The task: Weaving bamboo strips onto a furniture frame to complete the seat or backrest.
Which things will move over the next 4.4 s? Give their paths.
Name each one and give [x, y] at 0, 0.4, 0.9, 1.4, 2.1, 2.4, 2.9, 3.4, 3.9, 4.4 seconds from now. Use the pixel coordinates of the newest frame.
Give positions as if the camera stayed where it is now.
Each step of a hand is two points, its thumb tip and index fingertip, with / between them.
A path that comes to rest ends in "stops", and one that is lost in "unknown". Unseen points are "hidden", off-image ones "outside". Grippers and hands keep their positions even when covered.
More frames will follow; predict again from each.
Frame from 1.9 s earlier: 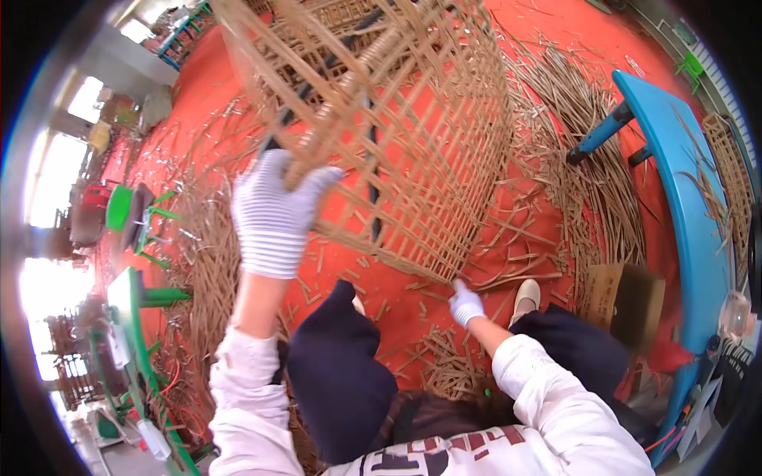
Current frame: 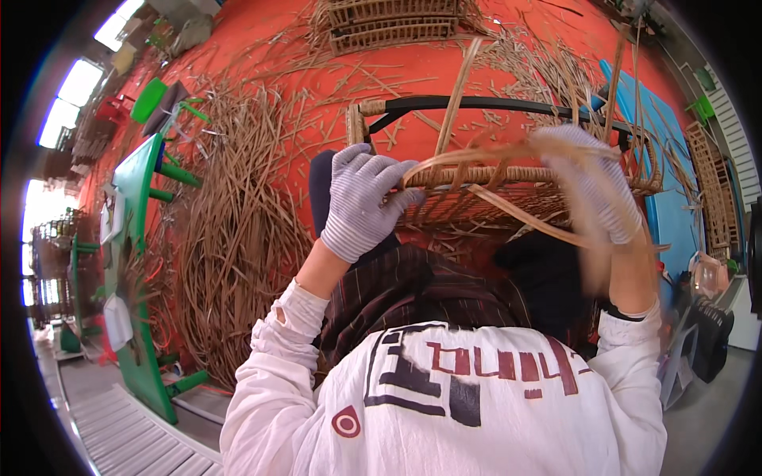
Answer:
woven bamboo panel with black metal frame: [506, 184] [507, 199] [514, 186] [506, 199] [516, 192] [513, 182] [521, 186] [494, 201] [493, 206] [510, 198]
left hand: [418, 195]/[411, 168] [424, 196]/[411, 179] [422, 178]/[410, 167] [421, 185]/[413, 182] [407, 164]/[380, 125] [397, 154]/[369, 118] [397, 156]/[373, 123] [387, 157]/[377, 129] [382, 149]/[344, 119] [428, 132]/[412, 115]
right hand: [539, 167]/[535, 142] [475, 138]/[463, 127] [473, 290]/[460, 266] [477, 152]/[474, 141] [458, 283]/[436, 268] [458, 299]/[448, 238] [459, 226]/[447, 207] [482, 132]/[458, 137] [458, 148]/[462, 154] [454, 168]/[464, 167]

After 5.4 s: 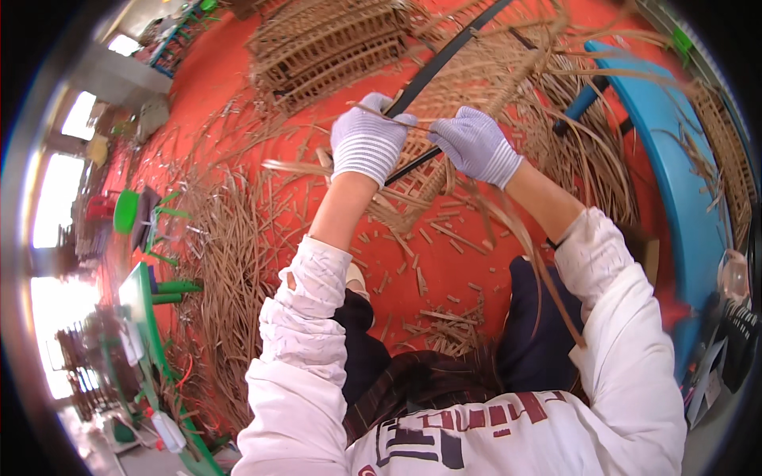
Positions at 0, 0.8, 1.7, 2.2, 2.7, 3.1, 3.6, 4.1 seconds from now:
woven bamboo panel with black metal frame: [464, 89] [441, 164] [444, 167] [442, 167] [444, 165] [448, 165] [448, 167] [451, 160]
left hand: [413, 121]/[390, 115] [475, 217]/[468, 202] [452, 222]/[454, 218] [459, 210]/[455, 203] [469, 217]/[461, 210] stops
right hand: [438, 140]/[438, 135] [507, 205]/[497, 208] [476, 230]/[472, 233] stops

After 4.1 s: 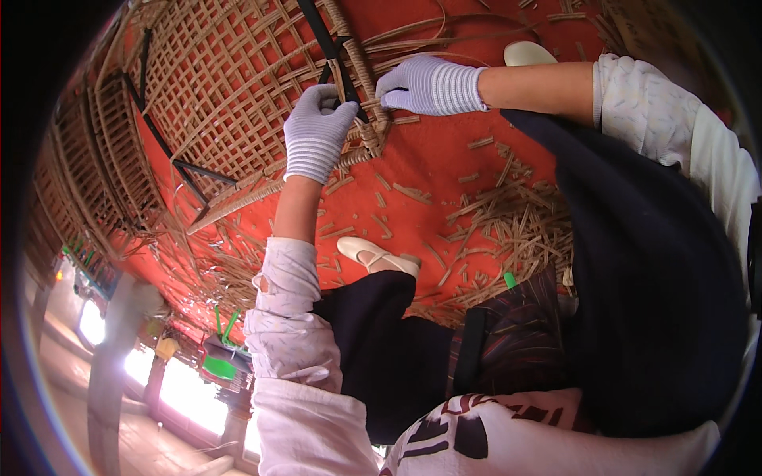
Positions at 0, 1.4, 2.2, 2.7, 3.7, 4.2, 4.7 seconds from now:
woven bamboo panel with black metal frame: [238, 89] [237, 94] [237, 96] [240, 97] [226, 94] [226, 87] [233, 72]
left hand: [355, 102]/[338, 94] [371, 119]/[356, 127] [369, 127]/[328, 120] [346, 133]/[334, 123] [357, 106]/[343, 109] stops
right hand: [383, 101]/[384, 99] [383, 98]/[382, 94] [376, 112]/[373, 111] [375, 112]/[370, 111] [384, 109]/[381, 107] [388, 101]/[390, 99] [381, 97]/[384, 98]

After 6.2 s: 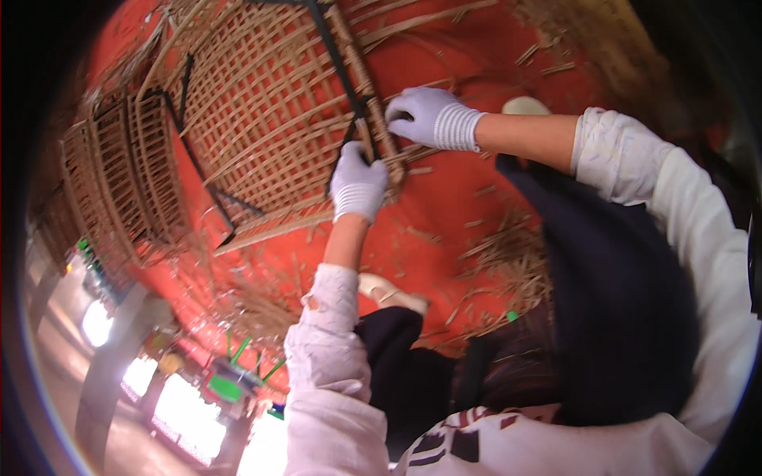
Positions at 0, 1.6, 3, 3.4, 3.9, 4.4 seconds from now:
woven bamboo panel with black metal frame: [268, 119] [264, 126] [280, 139] [281, 142] stops
left hand: [378, 163]/[364, 153] [380, 143]/[369, 134] [376, 165]/[362, 152] [374, 165]/[361, 153] [361, 168]/[362, 153] [372, 137]/[355, 134]

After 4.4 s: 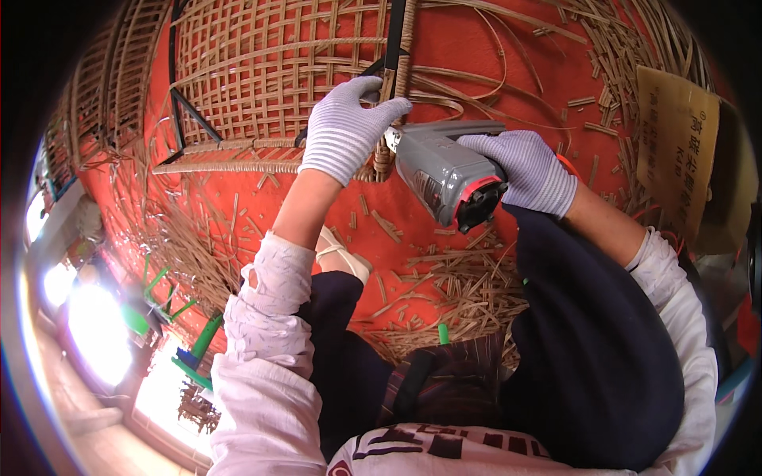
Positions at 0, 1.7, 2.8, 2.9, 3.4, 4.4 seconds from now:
woven bamboo panel with black metal frame: [280, 62] [291, 87] [309, 84] [310, 83] [311, 79] [314, 72]
gray and red pneumatic staple gun: [448, 173] [460, 156] [473, 136] [473, 136] [474, 146] [469, 141]
left hand: [398, 97]/[375, 84] [433, 131]/[432, 117] [426, 123]/[425, 115] [425, 124]/[424, 116] [427, 124]/[426, 115] [432, 129]/[434, 120]
right hand: [475, 184]/[463, 148] [483, 176]/[470, 138] [499, 177]/[487, 148] [498, 177]/[487, 150] [498, 181]/[485, 145] [492, 178]/[484, 141]

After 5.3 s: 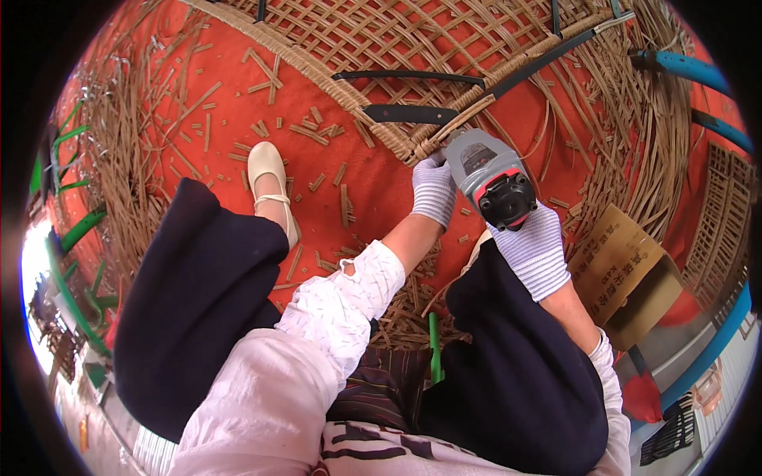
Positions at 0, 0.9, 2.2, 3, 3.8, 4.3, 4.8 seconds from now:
woven bamboo panel with black metal frame: [399, 36] [395, 37] [401, 39] [395, 29] outside outside outside
gray and red pneumatic staple gun: [491, 176] [499, 173] [495, 168] [496, 155] [613, 365] [610, 404] [641, 422]
left hand: [453, 149]/[459, 148] [454, 145]/[461, 144] [453, 145]/[460, 144] [450, 151]/[455, 149] [441, 132]/[434, 91] [415, 107]/[391, 85] [429, 72]/[391, 55]
right hand: [488, 216]/[497, 187] [492, 214]/[497, 199] [495, 210]/[500, 191] [497, 195]/[500, 173] [590, 377]/[593, 370] [586, 420]/[598, 414] [627, 420]/[637, 422]

